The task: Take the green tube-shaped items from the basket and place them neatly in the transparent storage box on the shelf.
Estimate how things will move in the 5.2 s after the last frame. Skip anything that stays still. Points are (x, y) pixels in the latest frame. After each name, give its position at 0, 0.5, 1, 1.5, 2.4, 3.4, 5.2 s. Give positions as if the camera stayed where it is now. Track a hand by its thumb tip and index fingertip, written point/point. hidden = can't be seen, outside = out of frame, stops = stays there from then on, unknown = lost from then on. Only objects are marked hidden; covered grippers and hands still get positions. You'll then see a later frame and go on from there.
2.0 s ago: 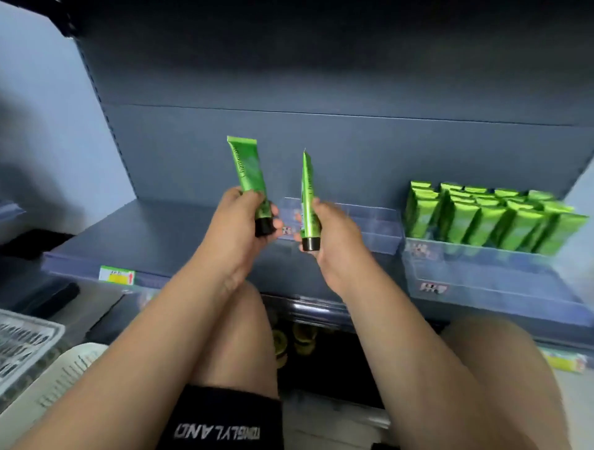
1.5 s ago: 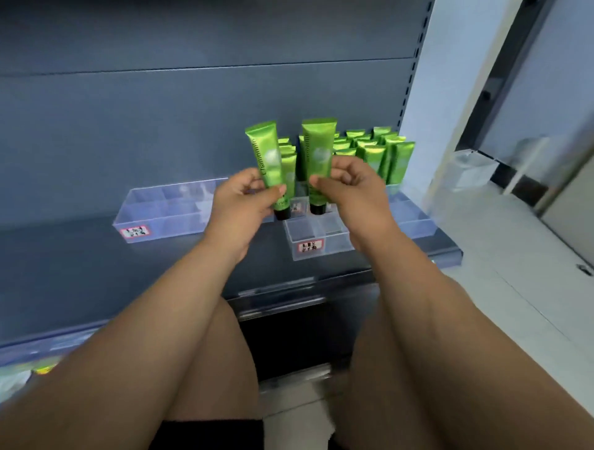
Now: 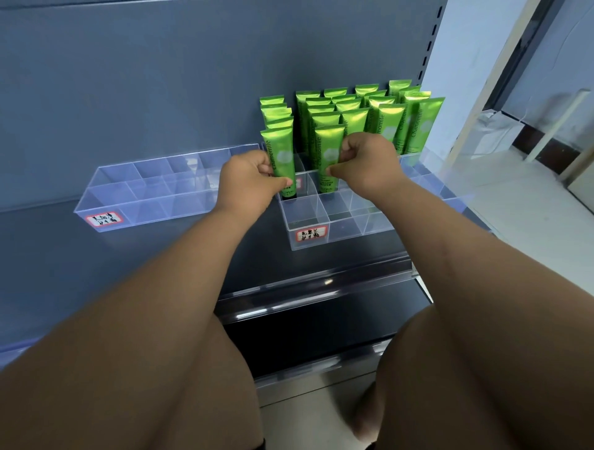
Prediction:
left hand: (290, 183)/(271, 181) (294, 187)/(282, 174) (292, 186)/(277, 174) (291, 183)/(276, 174) (293, 182)/(276, 172) outside unknown
right hand: (327, 173)/(345, 166) (331, 169)/(350, 163) (335, 171)/(342, 165) (340, 172)/(343, 166) (337, 176)/(344, 169) outside unknown

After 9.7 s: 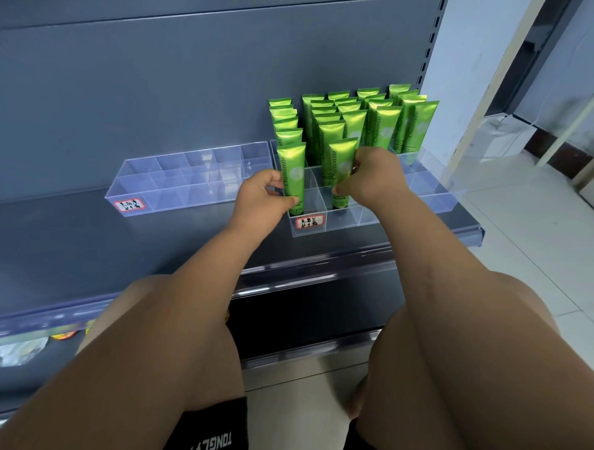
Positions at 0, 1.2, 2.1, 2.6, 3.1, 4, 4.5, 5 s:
left hand: (297, 199)/(292, 184) (295, 200)/(295, 186) (266, 181)/(246, 161) (48, 261)/outside outside unknown
right hand: (335, 192)/(358, 179) (343, 181)/(354, 173) (330, 169)/(369, 128) (82, 233)/(114, 181) outside unknown

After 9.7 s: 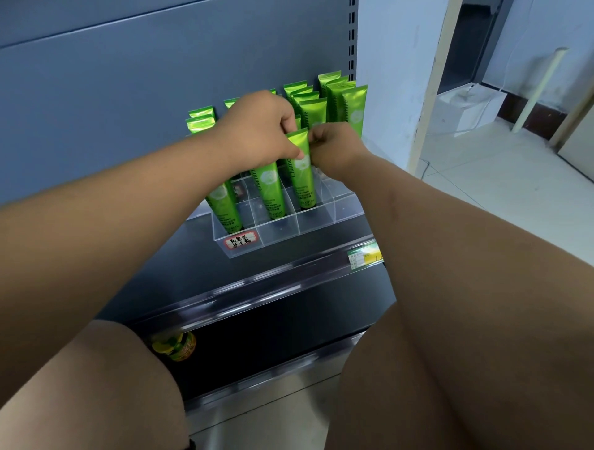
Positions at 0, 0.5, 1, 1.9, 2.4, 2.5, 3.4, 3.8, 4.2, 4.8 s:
left hand: (305, 156)/(290, 140) (305, 158)/(291, 138) (303, 156)/(289, 140) (274, 126)/(249, 118) (122, 200)/(94, 183) (68, 234)/(35, 216) outside outside outside outside
right hand: (316, 155)/(306, 154) (320, 150)/(311, 152) (311, 157)/(305, 149) (333, 130)/(324, 97) (144, 174)/(157, 140) (81, 212)/(95, 168) outside outside outside outside

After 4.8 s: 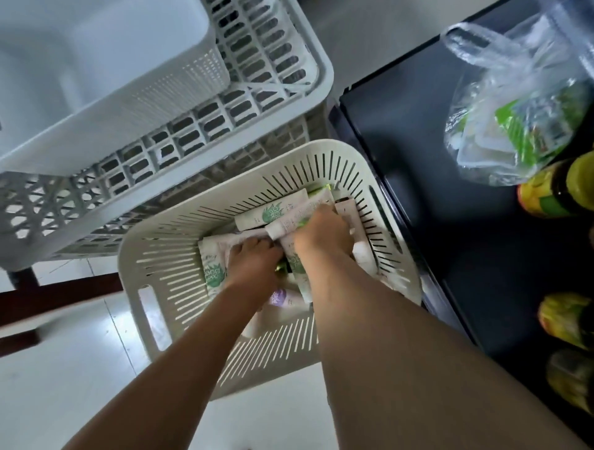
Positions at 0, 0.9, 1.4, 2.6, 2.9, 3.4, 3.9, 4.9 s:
green tube with black cap: (280, 266) (132, 289) hidden hidden hidden hidden hidden hidden
green tube with black cap: (325, 197) (248, 268) hidden hidden hidden hidden hidden hidden
left hand: (281, 273)/(279, 258) (52, 298)/(61, 290) unknown
right hand: (305, 232)/(316, 218) (304, 247)/(302, 255) unknown

